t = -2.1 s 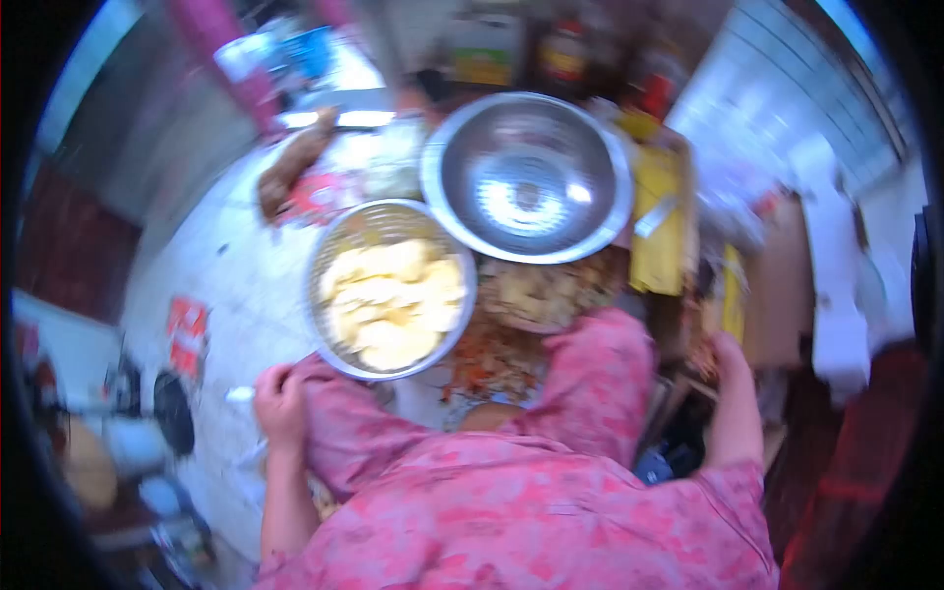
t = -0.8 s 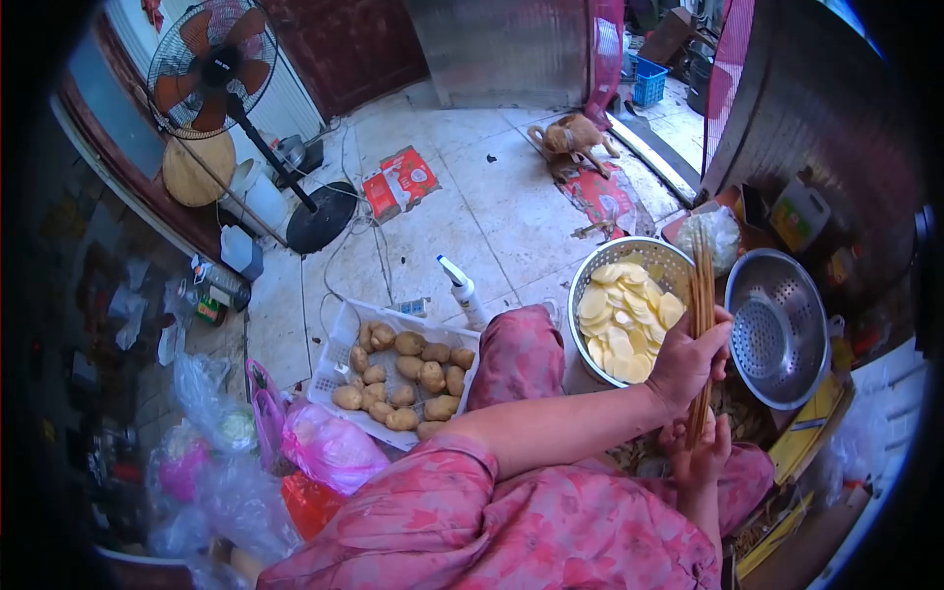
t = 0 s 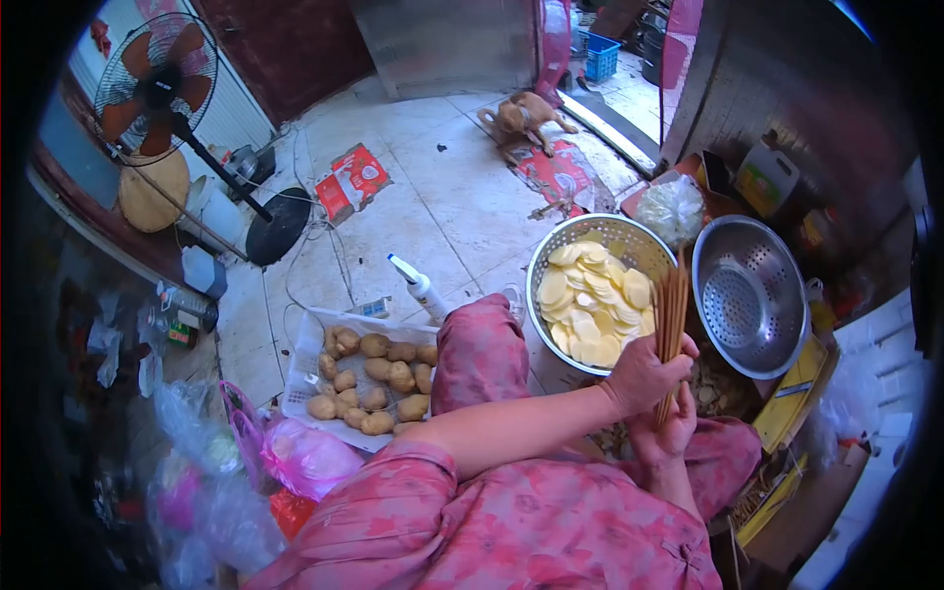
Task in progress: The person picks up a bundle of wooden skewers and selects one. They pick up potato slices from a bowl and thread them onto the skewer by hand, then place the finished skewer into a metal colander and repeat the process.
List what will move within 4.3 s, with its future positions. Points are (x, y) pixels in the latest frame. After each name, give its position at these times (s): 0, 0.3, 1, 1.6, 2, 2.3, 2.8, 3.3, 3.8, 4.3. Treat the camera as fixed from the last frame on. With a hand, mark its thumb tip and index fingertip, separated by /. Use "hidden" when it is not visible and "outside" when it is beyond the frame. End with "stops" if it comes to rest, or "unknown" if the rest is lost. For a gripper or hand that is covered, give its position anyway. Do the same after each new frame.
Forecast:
bundle of wooden skewers: (671, 332) (652, 335) (652, 340) (633, 348) (639, 345) (683, 331) (679, 292) (685, 275) (703, 276) (707, 279)
left hand: (684, 360)/(688, 355) (673, 364)/(679, 354) (674, 356)/(679, 366) (645, 357)/(649, 368) (654, 356)/(653, 368) (655, 302)/(646, 294) (618, 239)/(612, 229) (640, 274)/(633, 250) (650, 288)/(646, 273) (652, 290)/(649, 276)
right hand: (689, 382)/(656, 363) (676, 383)/(646, 369) (667, 385)/(638, 372) (610, 413)/(602, 411) (619, 405)/(610, 404) (664, 377)/(662, 382) (678, 337)/(678, 343) (685, 320)/(687, 321) (701, 332)/(700, 330) (702, 338)/(701, 333)

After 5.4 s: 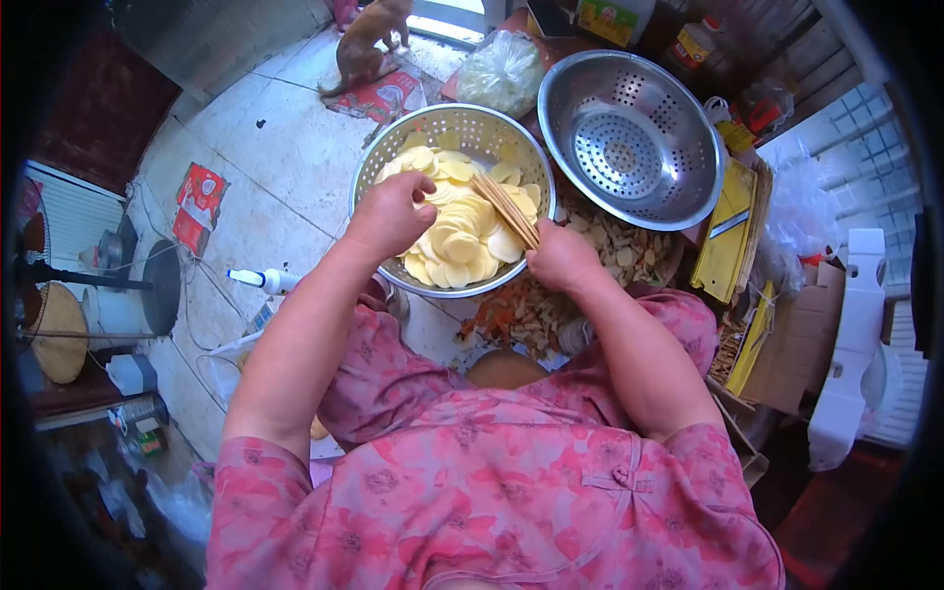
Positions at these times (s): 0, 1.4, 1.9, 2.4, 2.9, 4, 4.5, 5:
single wooden skewer: hidden hidden hidden (489, 278) (471, 288) (481, 290) (479, 296) (486, 267)
potato slice: hidden hidden hidden (430, 242) (423, 234) (430, 236) (434, 243) (511, 322)
left hand: (428, 209)/(424, 185) (448, 292)/(449, 283) (453, 244)/(423, 227) (434, 248)/(427, 245) (417, 224)/(415, 216) (428, 226)/(433, 218) (428, 227)/(426, 223) (509, 309)/(504, 309)
right hand: (541, 251)/(544, 237) (544, 238)/(547, 242) (557, 252)/(555, 251) (519, 335)/(517, 329) (513, 349)/(507, 345) (523, 347)/(520, 341) (517, 352)/(515, 345) (512, 332)/(510, 322)

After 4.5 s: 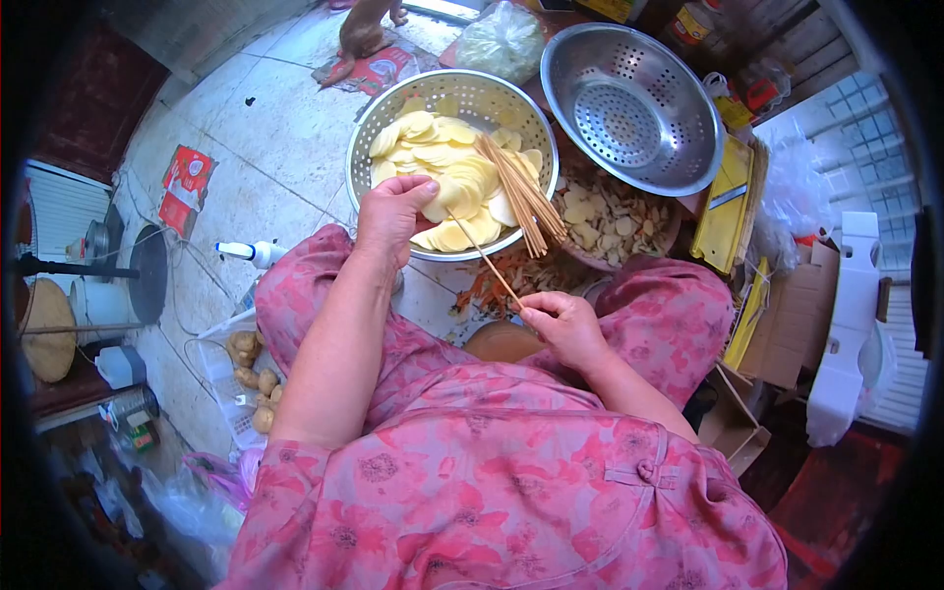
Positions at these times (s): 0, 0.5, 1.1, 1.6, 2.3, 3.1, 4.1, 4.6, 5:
single wooden skewer: (484, 257) (493, 225) (503, 217) (504, 209) (499, 220) (494, 224) (495, 223) (492, 224) (481, 241)
potato slice: (438, 201) (519, 283) (528, 273) (528, 268) (523, 278) (521, 281) (521, 282) (519, 283) (511, 289)
left hand: (432, 183)/(429, 180) (517, 269)/(511, 269) (399, 140)/(384, 127) (387, 156)/(381, 139) (438, 219)/(415, 199) (421, 208)/(404, 197) (423, 206)/(400, 182) (428, 204)/(410, 188) (434, 198)/(420, 192)
right hand: (525, 315)/(521, 308) (521, 292)/(517, 283) (532, 283)/(529, 279) (533, 280)/(529, 274) (528, 291)/(523, 285) (525, 292)/(522, 288) (526, 293)/(523, 289) (523, 295)/(519, 290) (516, 303)/(513, 293)

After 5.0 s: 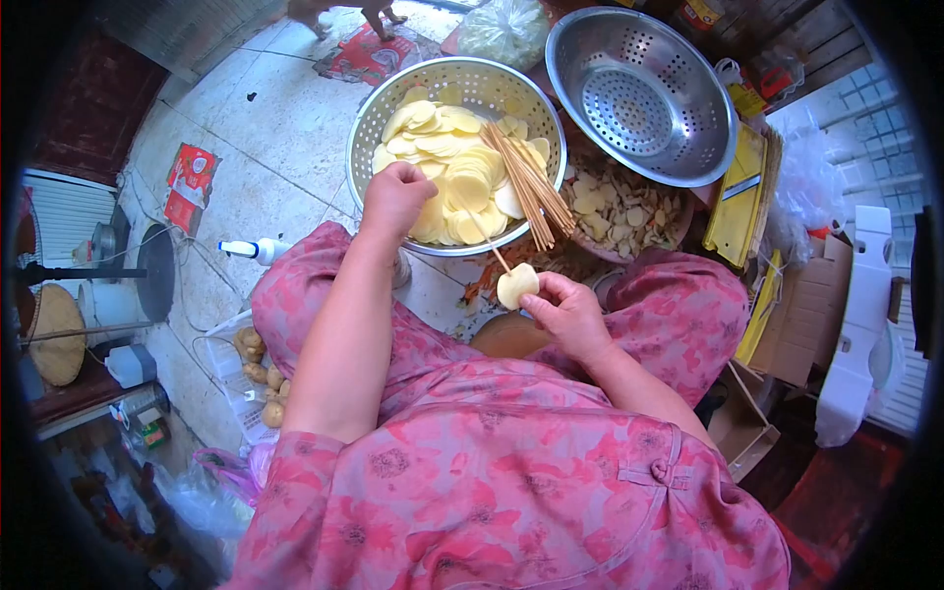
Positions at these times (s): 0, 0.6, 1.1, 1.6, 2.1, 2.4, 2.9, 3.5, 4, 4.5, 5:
single wooden skewer: (485, 236) (471, 242) (477, 245) (480, 248) (491, 216) (497, 215) (465, 234) (486, 240) (507, 253) (492, 253) (486, 247)
potato slice: (518, 286) (514, 295) (516, 294) (511, 297) (522, 278) (527, 277) (510, 295) (530, 306) (540, 311) (525, 309) (526, 308)
potato slice: (426, 180) (414, 173) (433, 187) (449, 195) (508, 244) (514, 243) (489, 263) (512, 277) (523, 280) (508, 278) (508, 278)
potato slice: hidden hidden hidden hidden hidden (429, 209) (408, 175) (446, 200) (449, 200) (446, 195) (435, 178)
left hand: (436, 192)/(423, 185) (408, 159)/(405, 156) (425, 169)/(427, 169) (439, 181)/(439, 182) (451, 193)/(447, 192) (426, 212)/(414, 197) (403, 168)/(396, 173) (440, 184)/(434, 178) (444, 196)/(436, 187) (439, 187)/(437, 175) (427, 171)/(423, 166)
right hand: (523, 301)/(519, 289) (519, 309)/(515, 298) (523, 308)/(518, 300) (516, 311)/(514, 301) (525, 288)/(521, 285) (531, 287)/(527, 284) (518, 306)/(513, 297) (537, 321)/(535, 317) (544, 326)/(542, 322) (532, 323)/(530, 317) (530, 320)/(526, 315)

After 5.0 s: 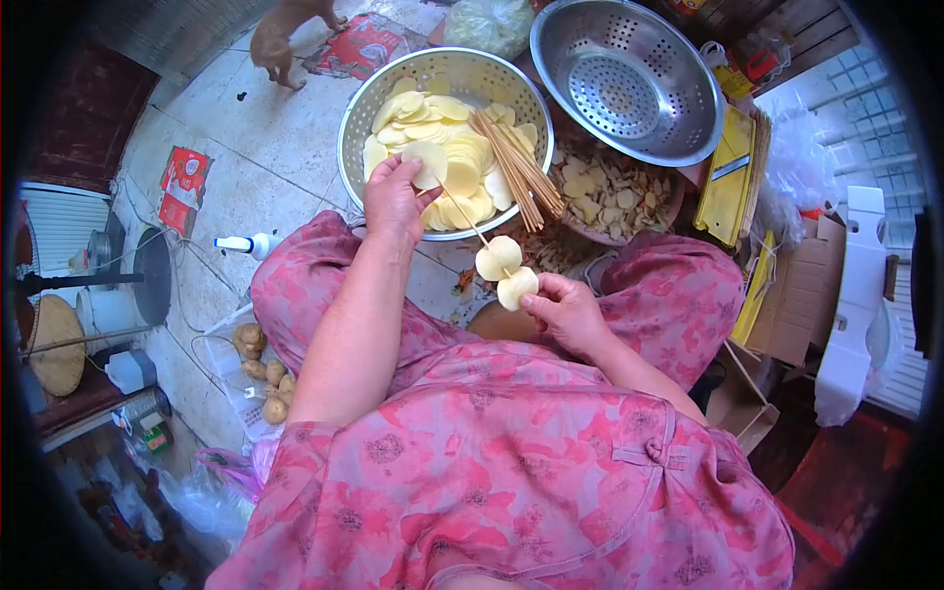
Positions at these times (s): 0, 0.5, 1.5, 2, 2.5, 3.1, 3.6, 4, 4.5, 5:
single wooden skewer: (476, 229) (477, 230) (476, 234) (490, 222) (507, 210) (488, 221) (475, 229) (475, 228) (480, 232) (479, 236)
potato slice: (518, 288) (519, 288) (516, 291) (521, 282) (533, 270) (525, 281) (517, 290) stops
potato slice: (499, 258) (500, 259) (498, 261) (508, 252) (522, 239) (510, 252) (501, 262) stops
potato slice: (425, 164) (429, 168) (439, 182) (495, 227) (507, 210) (492, 224) (480, 236) stops
potato slice: hidden hidden hidden hidden hidden (417, 160) (418, 166) (421, 166) (438, 180) (442, 179)
left hand: (416, 157)/(412, 153) (421, 160)/(417, 154) (425, 170)/(424, 166) (483, 215)/(488, 211) (454, 177)/(426, 155) (422, 164)/(419, 154) (417, 155)/(416, 146) (421, 155)/(417, 149) (437, 167)/(441, 161) (436, 165)/(435, 159)
right hand: (522, 299)/(518, 295) (525, 300)/(519, 293) (521, 303)/(516, 294) (524, 293)/(521, 288) (538, 280)/(532, 276) (531, 292)/(525, 287) (523, 302)/(518, 293) (525, 301)/(519, 291) (526, 303)/(520, 298) (526, 307)/(522, 302)

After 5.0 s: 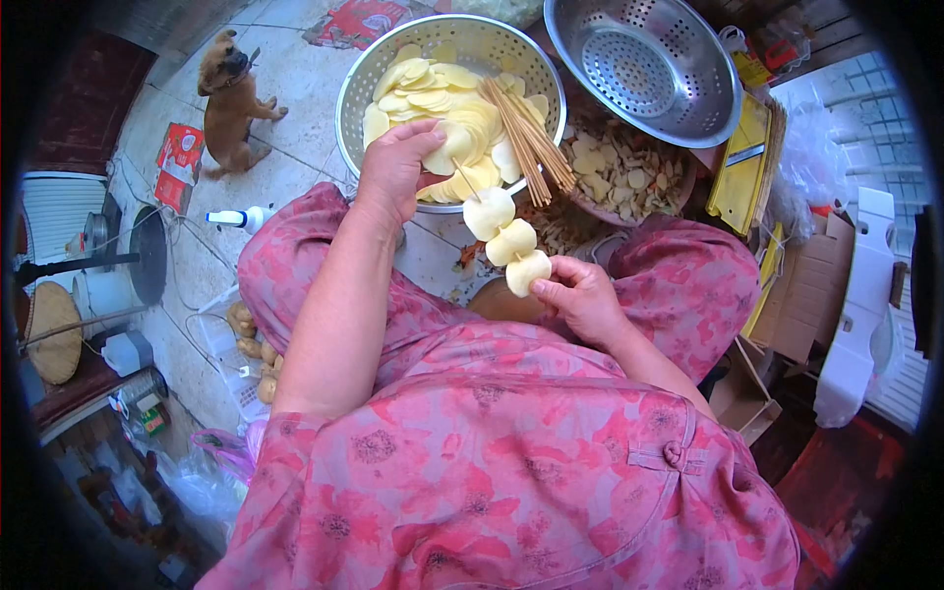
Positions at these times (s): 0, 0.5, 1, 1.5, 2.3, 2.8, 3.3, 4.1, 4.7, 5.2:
single wooden skewer: (485, 209) (497, 205) (532, 179) (528, 180) (538, 176) (534, 182) (522, 190) (503, 202) (458, 186) (428, 175)
potato slice: (528, 271) (532, 266) (555, 245) (553, 246) (561, 241) (557, 246) (550, 253) (538, 263) (503, 244) (481, 235)
potato slice: (510, 242) (517, 234) (545, 209) (542, 211) (551, 205) (546, 211) (537, 219) (522, 232) (482, 213) (456, 201)
potato slice: (488, 212) (497, 206) (531, 177) (527, 179) (537, 173) (531, 181) (520, 189) (503, 202) (458, 186) (428, 173)
potato slice: (447, 147) (478, 175) (516, 146) (512, 148) (523, 143) (516, 149) (504, 159) (485, 174) (436, 152) (403, 145)
potato slice: hidden hidden hidden hidden hidden (458, 147) (447, 131) (463, 141) (395, 129) (352, 119)
left hand: (441, 131)/(440, 127) (473, 159)/(474, 158) (427, 129)/(419, 124) (452, 186)/(441, 172) (470, 172)/(454, 168) (474, 171)/(463, 161) (441, 129)/(441, 116) (462, 137)/(464, 137) (381, 128)/(382, 134) (336, 123)/(341, 123)
right hand: (534, 287)/(529, 282) (536, 280)/(530, 274) (558, 257)/(552, 250) stops

